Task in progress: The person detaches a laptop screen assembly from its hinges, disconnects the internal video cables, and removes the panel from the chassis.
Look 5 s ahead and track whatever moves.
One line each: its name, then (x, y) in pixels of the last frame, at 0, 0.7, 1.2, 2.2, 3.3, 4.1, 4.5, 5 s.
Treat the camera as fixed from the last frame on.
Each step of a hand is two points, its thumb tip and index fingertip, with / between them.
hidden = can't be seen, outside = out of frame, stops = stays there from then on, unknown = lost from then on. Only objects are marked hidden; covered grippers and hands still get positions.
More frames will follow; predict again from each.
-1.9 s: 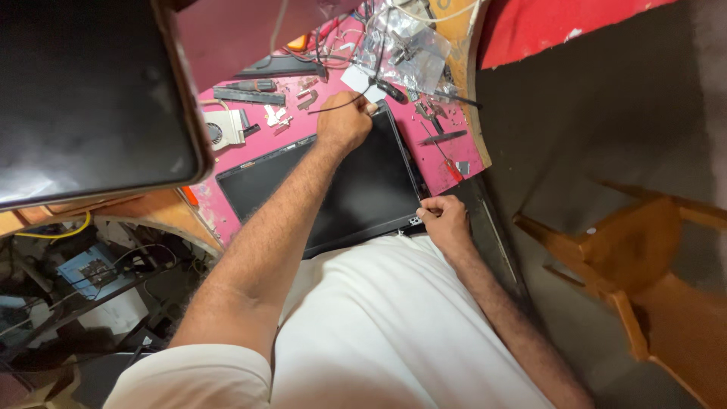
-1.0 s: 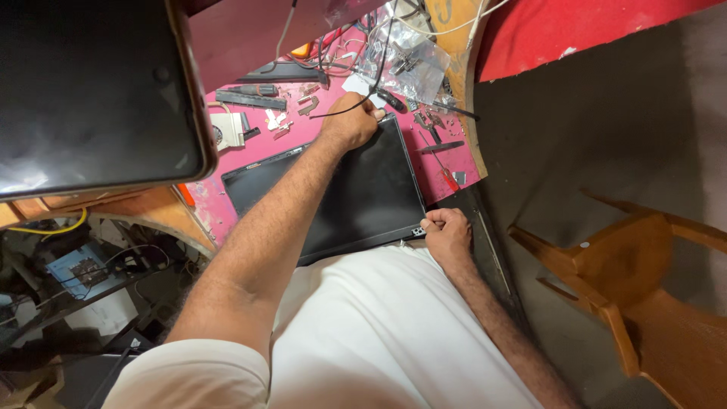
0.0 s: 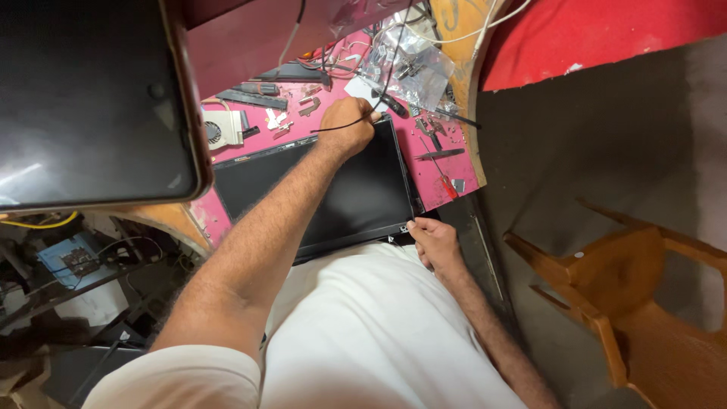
black laptop screen assembly: (316, 190) (322, 192) (322, 190) (324, 190) (326, 193) (324, 202) (323, 211) (319, 218)
left hand: (378, 115)/(369, 118) (376, 110)/(369, 111) (375, 109)/(367, 112) (372, 114)/(373, 116) (365, 114)/(369, 120) (376, 125)/(373, 127) (372, 136)/(370, 135) (369, 143)/(367, 141)
right hand: (411, 225)/(409, 230) (420, 214)/(415, 221) (421, 213)/(416, 217) (421, 209)/(418, 216) (434, 217)/(429, 215) (429, 234)/(423, 228) (424, 241)/(420, 236) (417, 242)/(417, 246)

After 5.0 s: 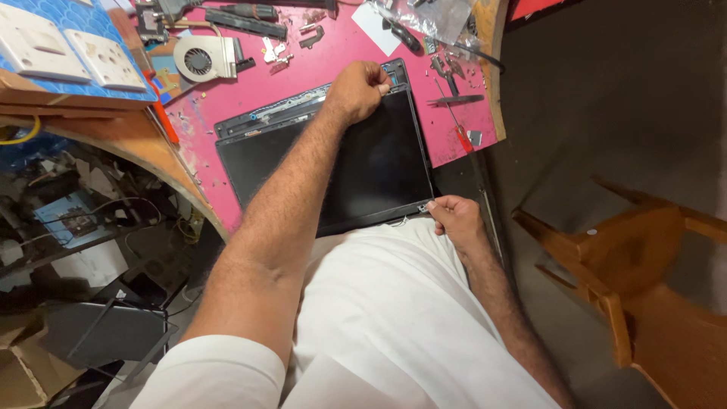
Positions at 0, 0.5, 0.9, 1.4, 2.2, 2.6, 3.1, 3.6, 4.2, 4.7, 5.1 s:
black laptop screen assembly: (325, 169) (325, 164) (325, 166) (325, 167) (323, 162) (324, 163) (327, 162) (328, 163) (318, 155) stops
left hand: (387, 88)/(385, 86) (388, 82)/(383, 80) (389, 84)/(384, 82) (395, 111)/(384, 96) (425, 123)/(386, 87) (425, 128)/(387, 89) (431, 128)/(389, 84) (432, 128)/(385, 84) (428, 126)/(385, 75) (424, 126)/(380, 77) (410, 119)/(380, 79)
right hand: (430, 205)/(429, 209) (428, 206)/(427, 205) (430, 207)/(428, 204) (430, 199)/(429, 198) (445, 175)/(458, 190) (408, 86)/(405, 89) (407, 83)/(410, 81) (403, 78)/(409, 82) (408, 83)/(406, 85) (413, 82)/(409, 71) (415, 80)/(402, 71)

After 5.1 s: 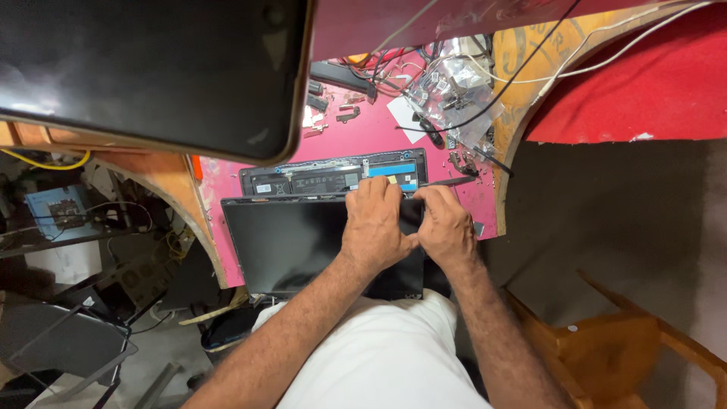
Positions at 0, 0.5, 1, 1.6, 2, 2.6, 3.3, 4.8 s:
black laptop screen assembly: (325, 248) (319, 250) (321, 249) (320, 246) (319, 247) (312, 226) stops
left hand: (418, 237)/(398, 198) (383, 189)/(388, 188) (397, 189)/(393, 186) (394, 189)/(391, 185) (395, 186)/(391, 184) (360, 149)/(355, 151) stops
right hand: (429, 202)/(419, 193) (425, 205)/(412, 194) (422, 202)/(411, 191) (425, 201)/(414, 187) (426, 201)/(411, 187) (424, 249)/(425, 236) (412, 247)/(427, 233) (410, 252)/(406, 247)

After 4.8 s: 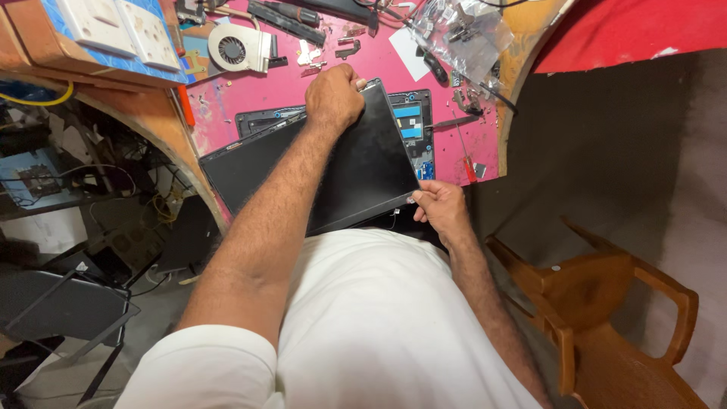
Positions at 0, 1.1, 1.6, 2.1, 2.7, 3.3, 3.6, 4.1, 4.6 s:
black laptop screen assembly: (312, 168) (315, 166) (324, 158) (333, 155) (336, 149) (331, 149) (325, 153) stops
left hand: (362, 80)/(354, 85) (369, 77)/(356, 86) (359, 57)/(347, 51) (249, 234)/(240, 229) (280, 229)/(267, 217) (270, 229)/(273, 224) (267, 233)/(268, 229) (268, 233)/(261, 226) (270, 232)/(260, 224)
right hand: (414, 193)/(410, 189) (421, 192)/(415, 184) (420, 189)/(420, 180) (426, 188)/(424, 182) (429, 185)/(429, 182) (430, 185)/(429, 182) (424, 186)/(421, 180) (421, 185)/(421, 179) (421, 182)/(421, 181)

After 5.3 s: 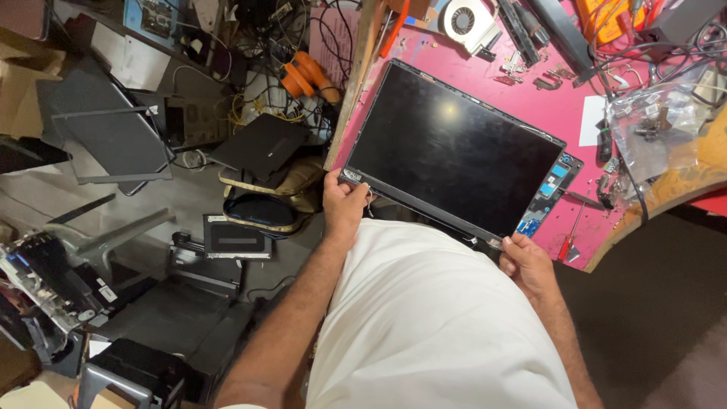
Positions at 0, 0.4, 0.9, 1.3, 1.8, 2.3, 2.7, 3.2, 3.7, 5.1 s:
black laptop screen assembly: (450, 155) (454, 153) (450, 153) (455, 153) (457, 152) (460, 155) (462, 157) (460, 158) (459, 162) (483, 147)
left hand: (366, 185)/(350, 168) (374, 185)/(352, 163) (369, 189)/(349, 163) (358, 182)/(360, 163) (346, 179)/(350, 164) (353, 174)/(353, 173) (354, 177)/(355, 175) (353, 177)/(354, 174) (352, 189)/(354, 188) (422, 127)/(411, 119)
right hand: (507, 239)/(508, 244) (514, 239)/(511, 246) (513, 237)/(514, 246) (519, 239)/(518, 247) (521, 236)/(521, 245) (522, 238)/(522, 249) (522, 239)/(522, 251) (521, 240)/(519, 248) (525, 236)/(524, 234) (573, 169)/(565, 159)

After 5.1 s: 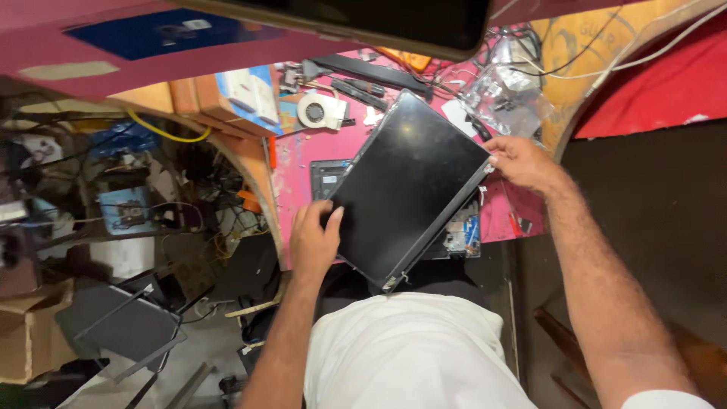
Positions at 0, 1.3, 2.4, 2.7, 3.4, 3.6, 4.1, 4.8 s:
black laptop screen assembly: (403, 190) (370, 186) (364, 211) (363, 205) (355, 208) stops
left hand: (340, 211)/(330, 208) (308, 188)/(322, 195) (384, 138)/(387, 105) (383, 133)/(383, 103) (390, 124)/(376, 110) (393, 123)/(378, 112) (391, 119)/(377, 115) (385, 126)/(368, 113)
right hand: (489, 159)/(479, 154) (420, 89)/(396, 82) (401, 104)/(394, 98) (398, 103)/(394, 99) (503, 157)/(505, 149) (478, 199)/(477, 187) (493, 206)/(496, 200) (483, 244)/(488, 232)

